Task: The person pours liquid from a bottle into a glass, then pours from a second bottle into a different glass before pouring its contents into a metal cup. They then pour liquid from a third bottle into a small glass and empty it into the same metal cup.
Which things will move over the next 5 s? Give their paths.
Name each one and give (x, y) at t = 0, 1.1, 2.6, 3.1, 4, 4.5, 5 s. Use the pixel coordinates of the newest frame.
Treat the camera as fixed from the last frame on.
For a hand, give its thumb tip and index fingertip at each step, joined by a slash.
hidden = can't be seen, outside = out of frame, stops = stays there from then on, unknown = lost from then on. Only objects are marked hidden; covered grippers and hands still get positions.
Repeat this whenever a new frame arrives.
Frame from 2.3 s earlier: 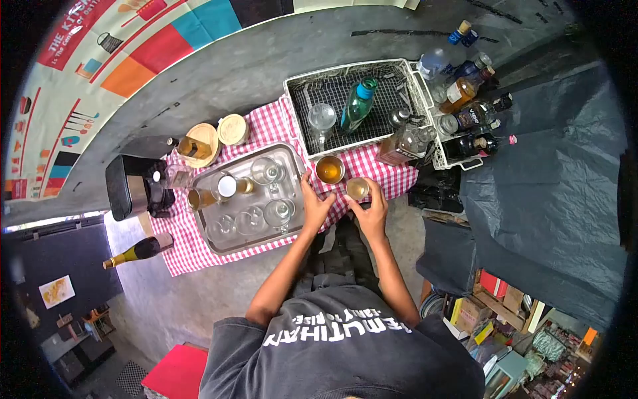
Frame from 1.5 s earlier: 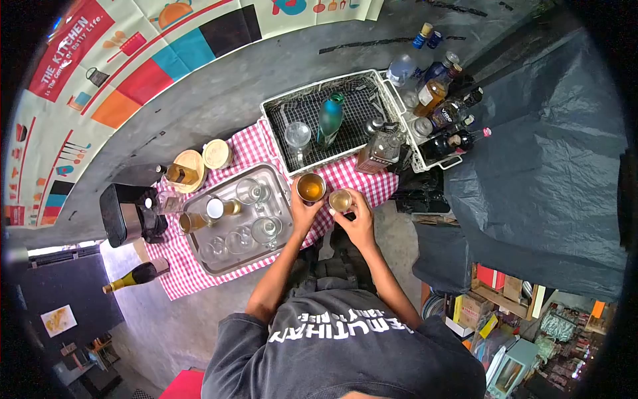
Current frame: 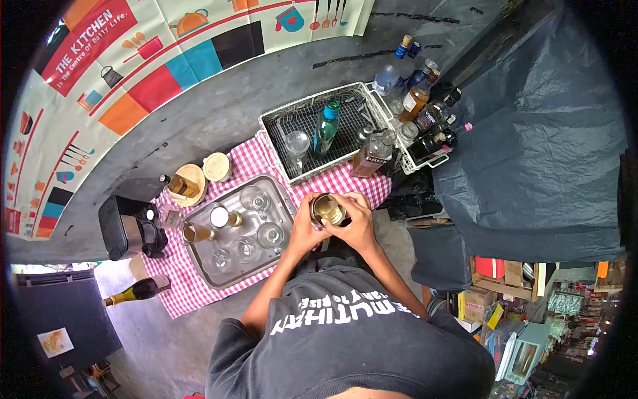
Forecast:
metal cup with amber drink: (322, 209) (317, 213) (316, 213) (315, 211) (317, 212) (315, 210) (306, 194)
small clear shot glass: (332, 210) (326, 214) (324, 216) (325, 216) (345, 207) (357, 193) (346, 180)
left hand: (335, 226)/(317, 194) (332, 228)/(314, 198) (330, 230)/(314, 200) (328, 227)/(311, 197) (329, 230)/(309, 199) (324, 222)/(303, 197) (320, 203)/(293, 184)
right hand: (327, 221)/(333, 195) (319, 225)/(325, 198) (319, 225)/(323, 201) (320, 225)/(324, 201) (339, 210)/(341, 206) (349, 199)/(354, 188) (338, 189)/(345, 177)

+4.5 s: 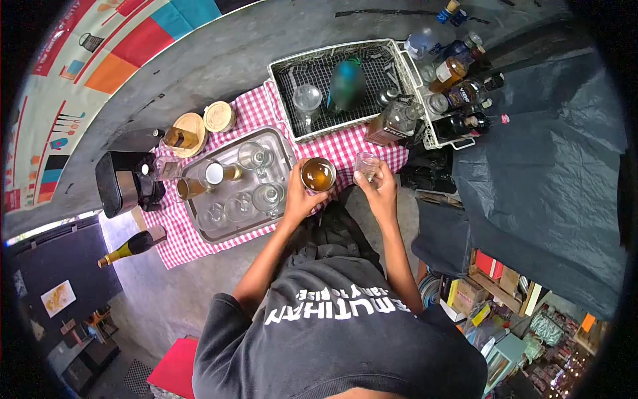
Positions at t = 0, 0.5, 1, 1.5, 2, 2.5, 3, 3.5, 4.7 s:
metal cup with amber drink: (318, 176) (311, 157) (314, 156) stops
small clear shot glass: (368, 167) (358, 149) (356, 136) (347, 143) (332, 139) (324, 122) (297, 125) stops
left hand: (327, 191)/(307, 161) (326, 168)/(298, 143) (327, 165)/(300, 143) (330, 163)/(293, 145) (336, 160)/(315, 135) (330, 136)/(319, 115) (310, 134)/(292, 118) (310, 132)/(291, 118) (310, 139)/(292, 122)
right hand: (357, 173)/(365, 160) (347, 157)/(357, 144) (347, 146)/(355, 132) (339, 156)/(345, 135) (333, 154)/(330, 128) (328, 135)/(326, 110) (341, 98)/(354, 77) (325, 90)/(355, 66) (342, 63)/(349, 51)

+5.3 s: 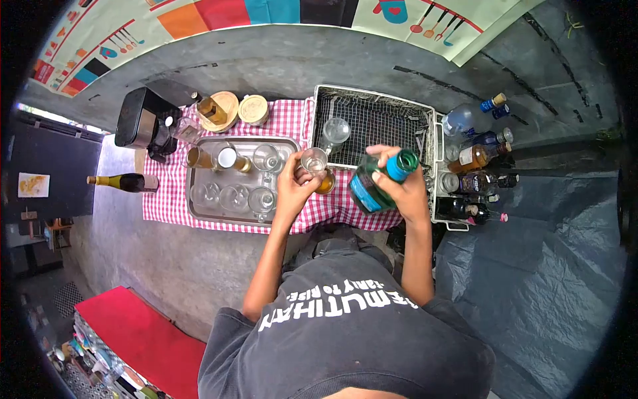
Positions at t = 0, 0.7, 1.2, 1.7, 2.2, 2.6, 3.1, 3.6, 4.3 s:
small clear shot glass: (313, 163) (339, 196) (342, 203) (346, 207) (349, 212) (346, 215) stops
green bottle with blue label: (380, 184) (373, 233) (372, 237) (376, 242) (379, 247) (377, 248) (379, 251) stops
left hand: (320, 176)/(312, 153) (341, 210)/(336, 185) (346, 214)/(343, 190) (350, 216)/(346, 192) (353, 220)/(349, 198) (350, 223)/(345, 202) (351, 226)/(346, 205) stops
right hand: (376, 176)/(381, 166) (355, 229)/(358, 214) (353, 234)/(354, 217) (358, 240)/(360, 224) (362, 245)/(366, 232) (360, 247)/(364, 235) (362, 249)/(366, 238) (360, 252)/(365, 242) (353, 254)/(365, 245)

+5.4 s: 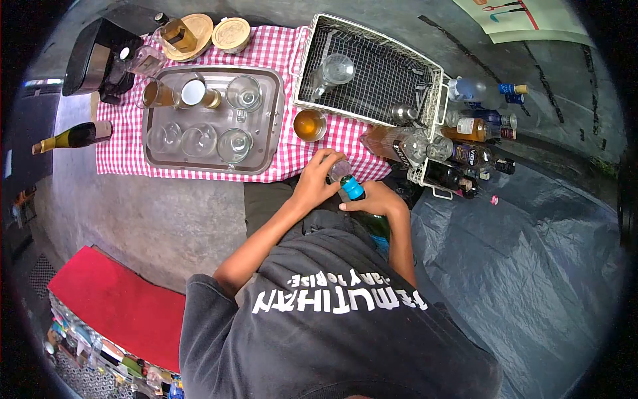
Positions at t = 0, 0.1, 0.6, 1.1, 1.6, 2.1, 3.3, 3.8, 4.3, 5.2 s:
small clear shot glass: (339, 170) (340, 170) (341, 169) (341, 169) (341, 170) (323, 152) (284, 131) (295, 123) (307, 117) (330, 135)
green bottle with blue label: (372, 216) (372, 217) (374, 217) (375, 217) (375, 216) (381, 199) (394, 89) (378, 85) stops
left hand: (338, 180)/(342, 155) (337, 180)/(343, 155) (339, 180)/(344, 154) (340, 182)/(346, 156) (341, 181)/(345, 155) (331, 164)/(324, 136) (305, 138)/(278, 117) (313, 130)/(289, 107) (322, 127)/(302, 103) (339, 151)/(328, 120)
right hand: (342, 212)/(359, 206) (342, 211)/(360, 206) (345, 211)/(362, 205) (346, 212)/(366, 206) (345, 213)/(366, 206) (356, 192)/(371, 185) (400, 61)/(412, 58) (376, 61)/(388, 60) (386, 80)/(439, 74) (327, 156)/(347, 123)

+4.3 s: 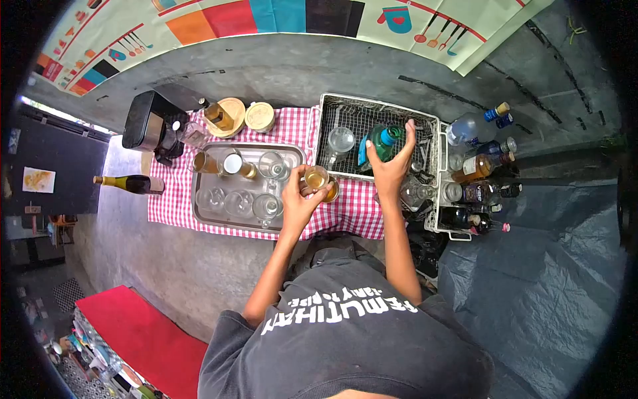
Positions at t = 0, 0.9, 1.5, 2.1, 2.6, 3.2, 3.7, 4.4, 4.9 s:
metal cup with amber drink: (330, 191) (330, 191) (330, 191) (326, 190) (327, 196) (334, 209) (332, 210) stops
small clear shot glass: (315, 180) (335, 193) (354, 199) (356, 212) (361, 226) (348, 215) (342, 214) stops
left hand: (327, 186)/(311, 170) (344, 205)/(334, 181) (326, 208)/(316, 183) (337, 205)/(316, 177) (330, 210)/(324, 180) (335, 230)/(338, 193) stops
right hand: (369, 141)/(409, 124) (335, 209)/(347, 181) (343, 206)/(360, 190) (343, 216)/(361, 205) (347, 225)/(366, 217) (335, 219)/(360, 208) (330, 220)/(356, 207) stops

